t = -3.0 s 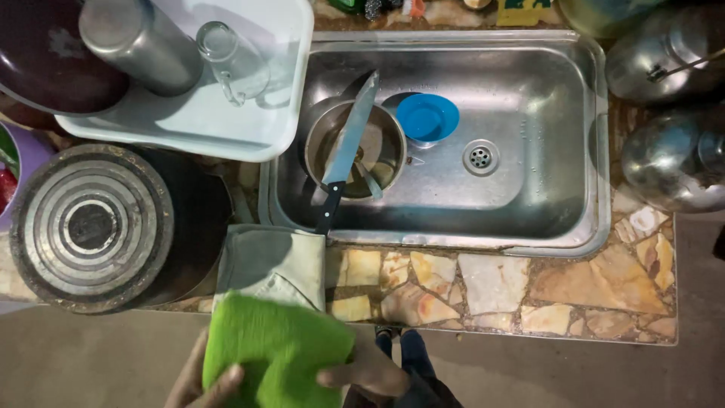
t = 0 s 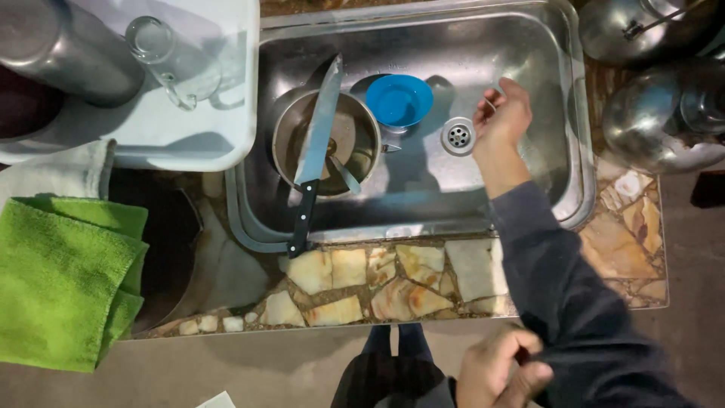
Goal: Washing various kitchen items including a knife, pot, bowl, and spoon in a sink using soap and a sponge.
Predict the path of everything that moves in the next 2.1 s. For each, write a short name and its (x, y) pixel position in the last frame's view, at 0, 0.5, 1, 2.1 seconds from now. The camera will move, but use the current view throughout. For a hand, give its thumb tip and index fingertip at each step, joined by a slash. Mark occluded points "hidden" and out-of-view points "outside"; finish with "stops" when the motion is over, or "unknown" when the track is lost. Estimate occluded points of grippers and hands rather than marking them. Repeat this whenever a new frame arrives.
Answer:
left hand: (553, 381)/(537, 366) (493, 367)/(499, 354) (415, 132)/(425, 126) (309, 222)/(315, 217)
right hand: (513, 82)/(508, 82) (489, 97)/(476, 106) outside/(204, 373) unknown

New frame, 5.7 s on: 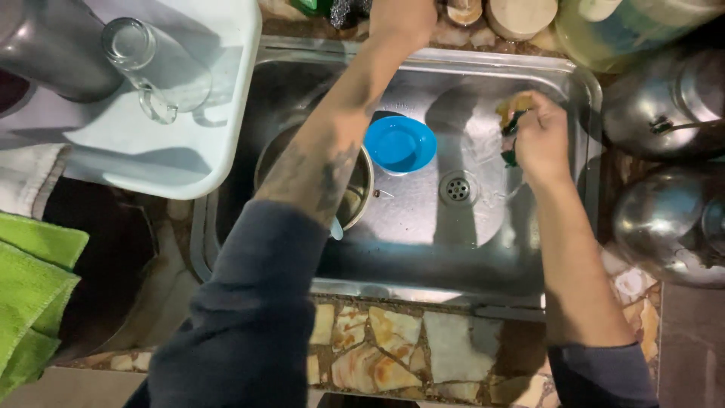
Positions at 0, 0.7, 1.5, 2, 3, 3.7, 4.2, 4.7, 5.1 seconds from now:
yellow and green sponge: (515, 127) (401, 217) (400, 231) stops
green dish soap bottle: (310, 7) (310, 7) (310, 7) (315, 79) (322, 189) (437, 201) (420, 179) (388, 225) (451, 212)
left hand: (434, 6)/(428, 1) (372, 202)/(379, 188) (377, 274)/(381, 260) (356, 242)/(364, 222) (374, 234)/(352, 179) (465, 247)/(443, 184) (458, 239)/(439, 185) (322, 209)/(361, 175) (409, 240)/(331, 165)
right hand: (522, 122)/(509, 113) (416, 209)/(420, 187) unknown

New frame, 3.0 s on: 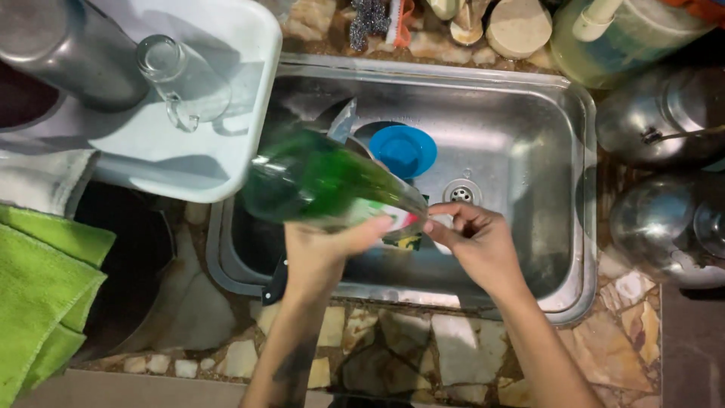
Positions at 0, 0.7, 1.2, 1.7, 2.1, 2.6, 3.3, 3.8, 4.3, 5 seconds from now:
yellow and green sponge: (403, 238) (403, 238) (403, 238) (403, 238) (403, 238) (403, 238) (413, 205) (386, 140) (374, 197) (379, 175)
green dish soap bottle: (328, 185) (435, 186) (419, 166) (391, 212) (448, 194) (316, 11) (318, 14) (318, 14) (318, 14) hidden
large black-handled knife: (308, 204) (308, 204) (308, 204) (308, 204) (308, 204) (308, 204) (308, 204) (304, 194) (327, 183) (343, 224)
left hand: (378, 219)/(357, 171) (462, 228)/(440, 172) (455, 221)/(436, 174) (329, 200)/(364, 170) (410, 226)/(337, 161) (355, 30)/outside (347, 95)/(314, 49) (302, 248)/(273, 247) (319, 256)/(301, 261) (329, 283)/(310, 283)
right hand: (430, 227)/(430, 214) (451, 257)/(452, 243) (460, 251)/(452, 237) (496, 263)/(488, 226) (450, 234)/(518, 205) (412, 244)/(426, 207) (417, 213)/(420, 199) (391, 160)/(393, 136) (390, 192)/(384, 163) (363, 163)/(373, 160)

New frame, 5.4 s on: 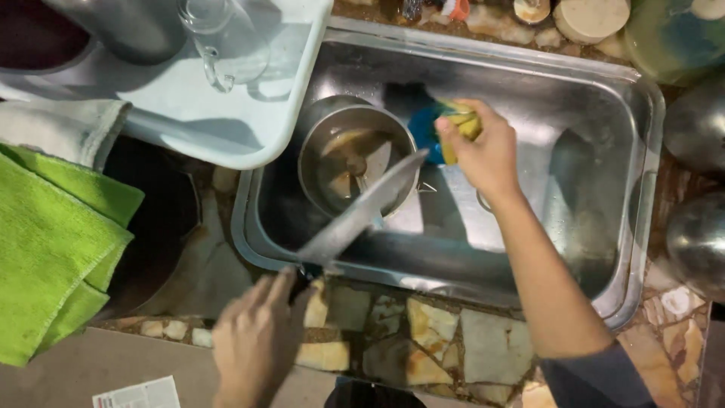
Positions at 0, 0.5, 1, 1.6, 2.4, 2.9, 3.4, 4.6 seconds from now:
yellow and green sponge: (458, 128) (365, 193) (421, 160) (421, 142) (374, 198) (454, 108) (393, 179) (371, 220)
large black-handled knife: (346, 227) (348, 208) (338, 203) (338, 195) (384, 166) (367, 213) (387, 185) (384, 188)
left hand: (317, 287)/(295, 267) (337, 220)/(326, 195) (302, 230)/(293, 205) (297, 242)/(285, 216) (368, 251)/(350, 249) (350, 297)/(328, 281) (371, 267)/(349, 251) (358, 275)/(335, 255)
right hand: (438, 127)/(453, 110) (377, 223)/(353, 175) (430, 165)/(411, 158) (436, 151)/(418, 138) (379, 185)/(381, 181) (467, 100)/(461, 103) (393, 165)/(393, 163) (364, 204)/(367, 195)

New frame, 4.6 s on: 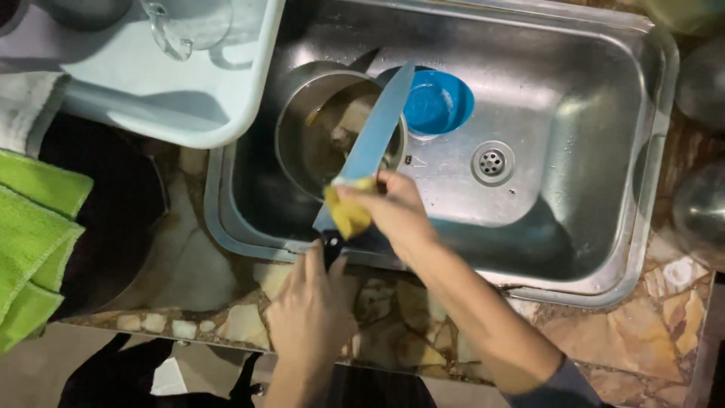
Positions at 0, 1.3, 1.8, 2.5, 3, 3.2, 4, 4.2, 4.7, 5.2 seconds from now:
yellow and green sponge: (351, 204) (444, 171) (424, 183) (433, 176) (430, 111) (428, 113) (446, 189) (433, 196) (450, 235) (446, 194)
large black-handled knife: (362, 168) (264, 175) stops
metal spoon: (341, 139) (341, 139) (417, 177) (416, 205) (338, 184) (330, 171) stops
small blue plastic bowl: (436, 103) (436, 103) (436, 103) (436, 103) (436, 103) (440, 100) (441, 165) (442, 190) (447, 188) (446, 183)
left hand: (341, 263)/(317, 243) (338, 169)/(317, 172) (403, 221)/(400, 218) (399, 221)/(399, 222) (344, 204)/(342, 207) (334, 196)/(329, 200) (428, 160)/(416, 118) (405, 151)/(432, 150) (435, 170)/(435, 141) (410, 152)/(423, 135)
right hand: (347, 185)/(352, 175) (470, 169)/(460, 143) (436, 180)/(429, 164) (430, 172)/(429, 160) (441, 143)/(439, 98) (440, 134)/(428, 117) (451, 192)/(437, 169) (449, 204)/(428, 192) (445, 205)/(440, 197) (475, 226)/(452, 209)

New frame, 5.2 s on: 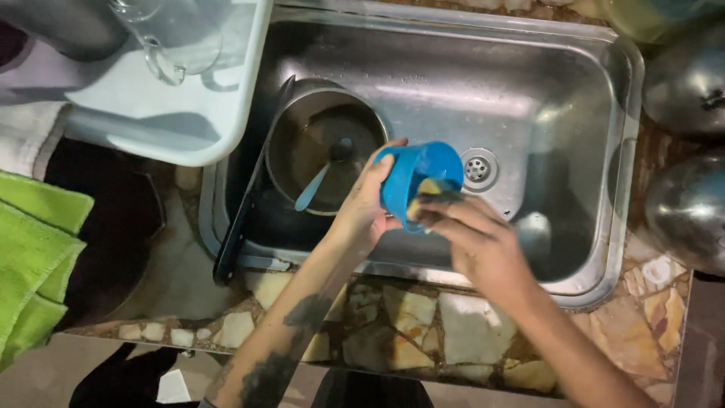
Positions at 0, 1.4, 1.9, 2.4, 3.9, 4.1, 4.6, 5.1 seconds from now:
yellow and green sponge: (428, 195) outside stops
small blue plastic bowl: (419, 184) (430, 120) (464, 101) (484, 77) (480, 101) (475, 125) (473, 112) (481, 92)
left hand: (387, 155)/(402, 138) (391, 109)/(433, 114) (423, 95)/(461, 99) (439, 59)/(485, 84) (451, 107)/(447, 102) (444, 113)/(444, 115) (437, 96)/(439, 88) (457, 111)/(452, 83)
right hand: (454, 224)/(431, 209) outside unknown

